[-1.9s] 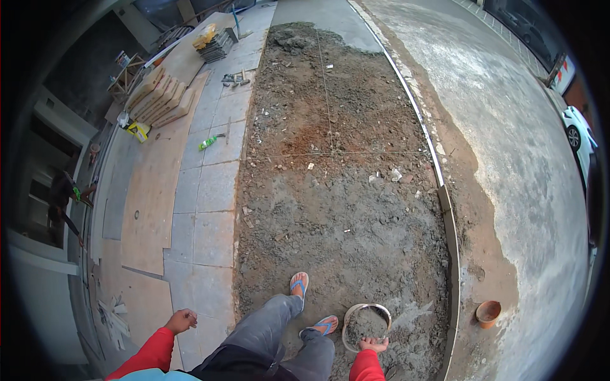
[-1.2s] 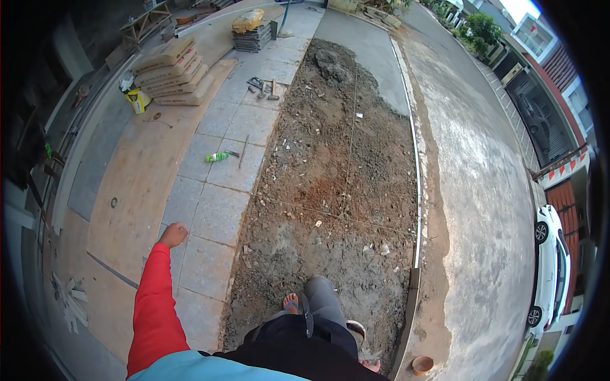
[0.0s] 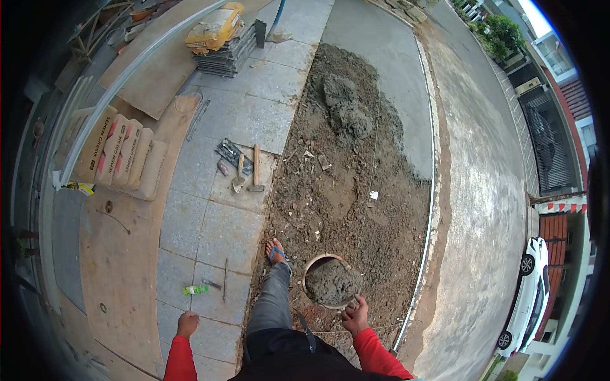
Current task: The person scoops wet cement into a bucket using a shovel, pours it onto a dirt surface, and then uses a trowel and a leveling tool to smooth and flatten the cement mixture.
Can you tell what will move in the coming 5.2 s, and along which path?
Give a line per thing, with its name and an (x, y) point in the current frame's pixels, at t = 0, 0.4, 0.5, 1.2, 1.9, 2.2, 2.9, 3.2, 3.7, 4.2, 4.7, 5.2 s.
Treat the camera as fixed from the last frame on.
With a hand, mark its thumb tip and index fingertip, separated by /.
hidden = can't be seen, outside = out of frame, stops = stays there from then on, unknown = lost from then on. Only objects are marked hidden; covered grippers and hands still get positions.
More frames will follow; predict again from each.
orange plastic bucket with wire handle: (330, 281) (325, 199) (334, 180) (335, 112) (371, 72) (352, 85) (233, 211) (227, 229) stops
rectangular steel finishing trowel: (234, 155) (234, 155) (234, 155) (234, 155) (234, 155) (234, 155) (234, 155) (234, 155) (229, 157) (250, 113) (357, 94) (348, 97)
pointed trowel with wooden handle: (239, 176) (239, 176) (239, 176) (239, 176) (239, 176) (239, 176) (239, 176) (239, 176) (239, 176) (233, 188) (237, 119) (275, 44)
left hand: (192, 316)/(194, 317) (279, 190)/(289, 191) (293, 171)/(307, 172) (316, 117)/(320, 122) (374, 73)/(358, 67) (350, 86)/(333, 83) (274, 281)/(274, 275) (311, 281)/(312, 280) (252, 176)/(259, 179) (234, 187)/(240, 188) (240, 123)/(239, 127) (269, 45)/(264, 47)
right hand: (357, 292)/(355, 304) (483, 180)/(491, 209) (504, 129)/(515, 153) (358, 86)/(365, 88) (390, 63)/(385, 65) (373, 76)/(369, 77) (247, 219)/(246, 216) (260, 231)/(250, 226) (235, 158)/(228, 159) (259, 115)/(256, 115) (356, 91)/(364, 97) (349, 96)/(349, 106)

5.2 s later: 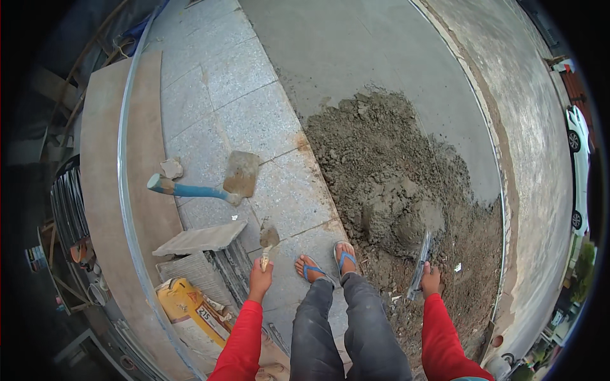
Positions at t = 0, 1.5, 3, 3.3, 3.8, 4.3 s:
rectangular steel finishing trowel: (420, 264) (417, 244) (369, 164) (393, 181) (374, 182) (410, 220)
pointed trowel with wooden handle: (268, 246) (244, 142) (251, 142) (243, 140) (241, 138) (239, 137)
left hand: (267, 262)/(261, 262) (250, 155)/(239, 146) (261, 161)/(244, 144) (256, 161)/(240, 142) unknown
right hand: (421, 261)/(423, 267) (425, 246)/(417, 253) (371, 164)/(366, 174) (398, 183)/(396, 194) (380, 177)/(377, 189) (414, 222)/(410, 226)

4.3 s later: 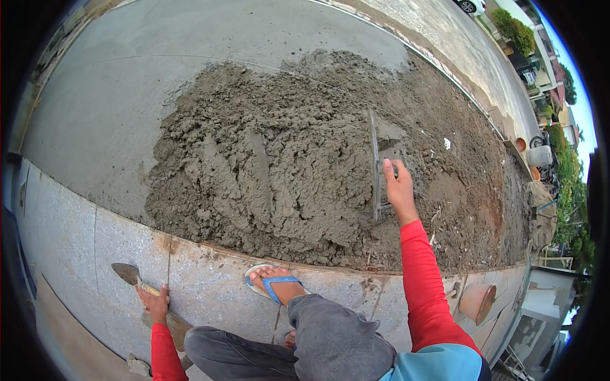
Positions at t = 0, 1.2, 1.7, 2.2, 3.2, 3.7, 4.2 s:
rectangular steel finishing trowel: (376, 165) (387, 191) (324, 173) (303, 137) (256, 104) (296, 112) (244, 164)
pointed trowel with wooden handle: (136, 280) (141, 273) (137, 275) (137, 267) (143, 275) stops
left hand: (163, 285)/(137, 283) (167, 284)/(142, 280) (165, 287)/(140, 284) (164, 281)/(141, 279) (155, 285)/(140, 286) (143, 277)/(130, 289) (135, 275)/(120, 281)
right hand: (383, 161)/(382, 169) (394, 185)/(386, 199) (334, 164)/(326, 181) (308, 126)/(314, 144) (254, 112)/(264, 103) (298, 97)/(302, 112) (239, 157)/(255, 161)

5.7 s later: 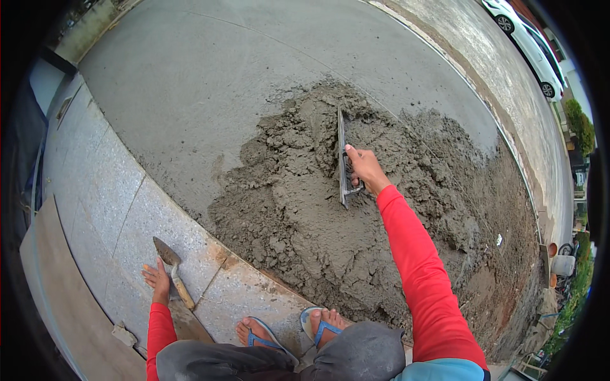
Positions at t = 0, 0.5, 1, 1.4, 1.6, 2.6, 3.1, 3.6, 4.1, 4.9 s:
rectangular steel finishing trowel: (343, 157) (344, 131) (301, 204) (314, 200) (285, 236) (327, 145) (275, 199) (317, 115) (325, 115) (453, 207)
right hand: (351, 143)/(353, 159) (343, 119)/(350, 131) (311, 198)/(330, 198) (317, 190)/(331, 201) (287, 230)/(303, 226) (329, 146)/(345, 141) (282, 188)/(301, 183) (308, 122)/(320, 119) (325, 107)/(335, 106) (463, 191)/(458, 203)

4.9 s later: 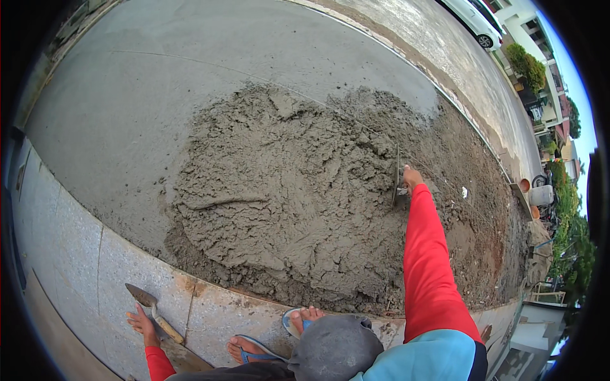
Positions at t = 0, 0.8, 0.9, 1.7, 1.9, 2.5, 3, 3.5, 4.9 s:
rectangular steel finishing trowel: (397, 174) (339, 159) (344, 155) (340, 151) (310, 154) (327, 131) (310, 123) (214, 128) (321, 126)
right hand: (403, 157)/(402, 169) (349, 140)/(356, 149) (359, 145)/(364, 156) (348, 138)/(346, 153) (316, 139)/(317, 155) (329, 115)/(337, 128) (304, 104)/(316, 115) (215, 122)/(228, 125) (318, 112)/(320, 127)

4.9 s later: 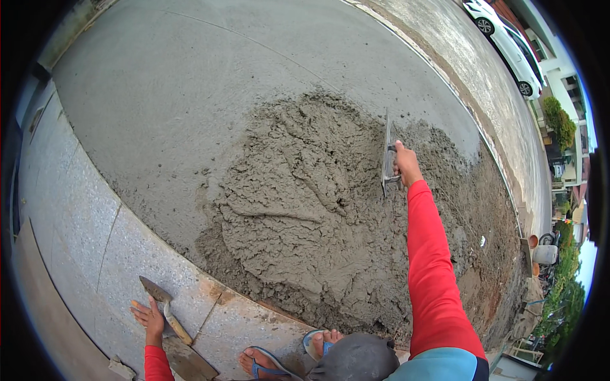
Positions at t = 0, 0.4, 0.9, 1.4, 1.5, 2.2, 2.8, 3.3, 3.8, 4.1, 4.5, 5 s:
rectangular steel finishing trowel: (387, 152) (386, 138) (307, 144) (300, 145) (294, 161) (266, 227) (235, 235) (322, 272) (311, 276) (344, 295) (335, 308) (333, 317)
right hand: (388, 137)/(385, 152) (388, 122)/(388, 137) (316, 123)/(325, 136) (302, 129)/(311, 141) (293, 141)/(306, 148) (266, 212)/(281, 209) (227, 220)/(237, 205) (327, 264)/(337, 248) (316, 269)/(328, 259) (352, 295)/(366, 281) (323, 322)/(336, 313) (326, 336)/(339, 329)

